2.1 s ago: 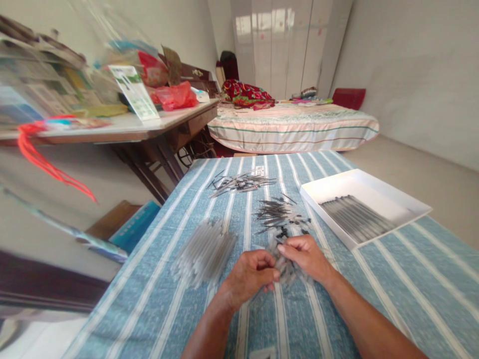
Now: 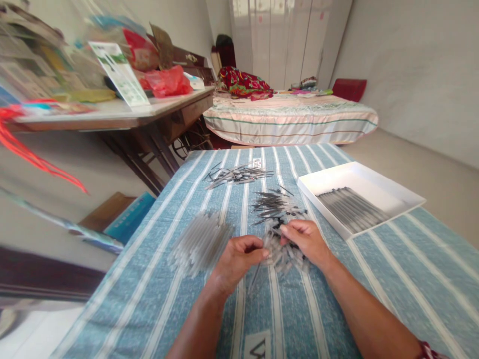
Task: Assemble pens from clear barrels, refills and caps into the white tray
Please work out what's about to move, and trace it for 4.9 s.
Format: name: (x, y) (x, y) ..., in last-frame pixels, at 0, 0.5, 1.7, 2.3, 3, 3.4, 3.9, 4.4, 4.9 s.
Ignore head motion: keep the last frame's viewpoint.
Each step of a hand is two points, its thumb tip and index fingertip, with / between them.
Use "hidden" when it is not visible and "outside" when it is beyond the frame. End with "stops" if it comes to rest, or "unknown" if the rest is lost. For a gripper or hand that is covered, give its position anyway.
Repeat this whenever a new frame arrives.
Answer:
clear pen barrel with refill: (259, 267) (250, 242) (239, 230) (241, 230) (247, 236) (248, 236) (247, 234) (271, 222) hidden
left hand: (270, 253)/(268, 257) (252, 232)/(249, 238) (235, 225)/(230, 227) (238, 227)/(232, 228) (247, 231)/(245, 235) (250, 232)/(246, 237) (248, 229)/(246, 235) (262, 234)/(261, 233) (262, 233)/(259, 235)
right hand: (282, 229)/(285, 245) (282, 239)/(280, 243) (278, 238)/(282, 236) (274, 239)/(279, 238) (274, 237)/(277, 236) (274, 237)/(277, 236) (271, 236)/(274, 236) (283, 227)/(284, 233) (372, 196)/(371, 201)

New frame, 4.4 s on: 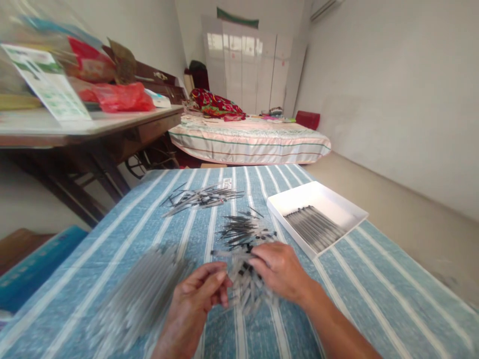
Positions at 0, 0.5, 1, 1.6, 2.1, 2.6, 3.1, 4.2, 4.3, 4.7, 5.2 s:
clear pen barrel: hidden hidden hidden hidden hidden hidden hidden (205, 278) (206, 279) (207, 282) (192, 276)
thin black pen refill: hidden hidden hidden hidden hidden hidden hidden hidden hidden (225, 261) (238, 235)
left hand: (227, 274)/(227, 271) (227, 272)/(225, 274) (225, 275)/(226, 280) (197, 269)/(198, 269) (185, 287)/(188, 287) (189, 288)/(192, 290) (196, 289)/(202, 286) (207, 281)/(216, 269) (208, 281)/(217, 270) (213, 283)/(220, 279) (201, 271)/(200, 263)
right hand: (251, 261)/(253, 268) (333, 215)/(334, 219) (336, 220)/(336, 225) (315, 217)/(314, 219) (249, 258)/(247, 263) (253, 260)/(250, 264) (247, 250)/(248, 257) (240, 243)/(239, 251) (239, 245)/(239, 253) (233, 252)/(231, 261) (245, 238)/(241, 240)

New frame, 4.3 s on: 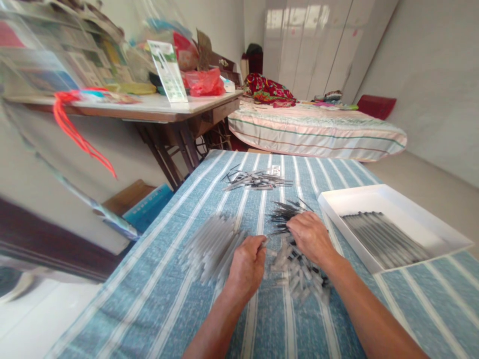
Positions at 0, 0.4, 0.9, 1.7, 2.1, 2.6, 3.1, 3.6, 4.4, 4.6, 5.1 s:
clear pen barrel: (260, 246) (261, 249) (255, 241) (258, 243) (265, 248) (265, 250) (265, 251) (265, 251) (270, 255) stops
thin black pen refill: hidden (277, 236) (294, 217) (283, 237) (282, 236) hidden hidden hidden hidden hidden hidden
left hand: (262, 249)/(269, 242) (266, 252)/(271, 251) (262, 238)/(260, 232) (269, 244)/(272, 230) (276, 255)/(282, 238) (275, 253)/(281, 239) (276, 254)/(281, 242) (276, 254)/(282, 242) (278, 257)/(283, 255) stops
right hand: (291, 226)/(289, 234) (285, 231)/(281, 238) (301, 221)/(295, 222) (299, 249)/(297, 254) (295, 243)/(288, 249) (298, 240)/(299, 249) (299, 242)/(298, 245) (290, 242)/(287, 241) (283, 245)/(283, 247) (283, 246)/(284, 249) (280, 247)/(284, 251)

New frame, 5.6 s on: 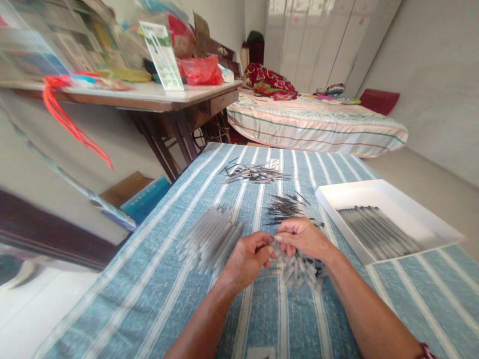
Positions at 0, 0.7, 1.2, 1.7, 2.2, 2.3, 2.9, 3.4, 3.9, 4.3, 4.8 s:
clear pen barrel: (266, 247) (265, 248) (266, 248) (266, 248) (266, 249) (266, 249) (266, 249) (267, 248) (258, 246) (256, 242) (252, 237)
small black end plug: hidden hidden hidden hidden hidden hidden hidden hidden (270, 228) (256, 215) (238, 212)
left hand: (272, 251)/(276, 250) (273, 254)/(276, 252) (273, 252)/(275, 251) (274, 253)/(275, 252) (274, 254)/(276, 253) (274, 254)/(275, 253) (272, 252)/(275, 253) (268, 249)/(269, 256) (266, 245)/(263, 248) (263, 236)/(258, 241) (255, 229)/(250, 236)
right hand: (273, 237)/(280, 245) (273, 236)/(286, 251) (273, 240)/(282, 247) (273, 238)/(286, 251) (273, 240)/(284, 249) (274, 239)/(285, 249) (274, 241)/(283, 249) (277, 230)/(286, 242) (285, 220)/(290, 231) (291, 230)/(290, 233) (293, 245)/(290, 246)

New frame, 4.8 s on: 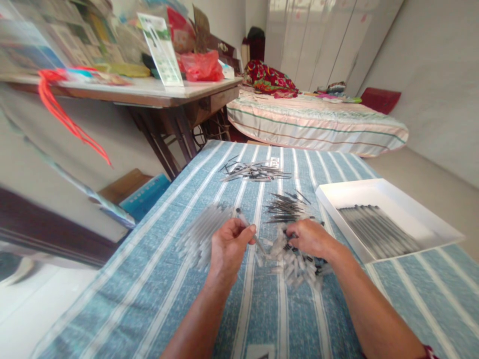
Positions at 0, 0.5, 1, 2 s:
small black end plug: (238, 210) (229, 214) (224, 215) (222, 220)
translucent pen cap: hidden (292, 233) (279, 243) (273, 238)
left hand: (256, 227)/(250, 234) (254, 225)/(250, 225) (252, 224)/(247, 223) (250, 225)/(249, 230)
right hand: (293, 243)/(290, 244) (290, 243)/(289, 243) (281, 248)/(282, 247) (275, 242)/(276, 244)

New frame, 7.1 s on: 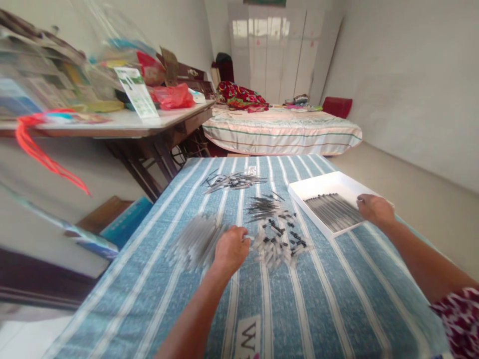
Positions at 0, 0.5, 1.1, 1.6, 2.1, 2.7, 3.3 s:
left hand: (246, 240)/(247, 239) (248, 240)/(249, 242) (244, 241)/(247, 233) (242, 237)/(247, 232) (246, 239)/(248, 237) (227, 232)/(231, 231) (224, 236)/(222, 230)
right hand: (359, 202)/(357, 202) (293, 221)/(291, 224) (266, 218)/(267, 221) (266, 219)/(265, 218) (265, 221)/(266, 221) (268, 213)/(266, 217) (266, 213)/(261, 202)

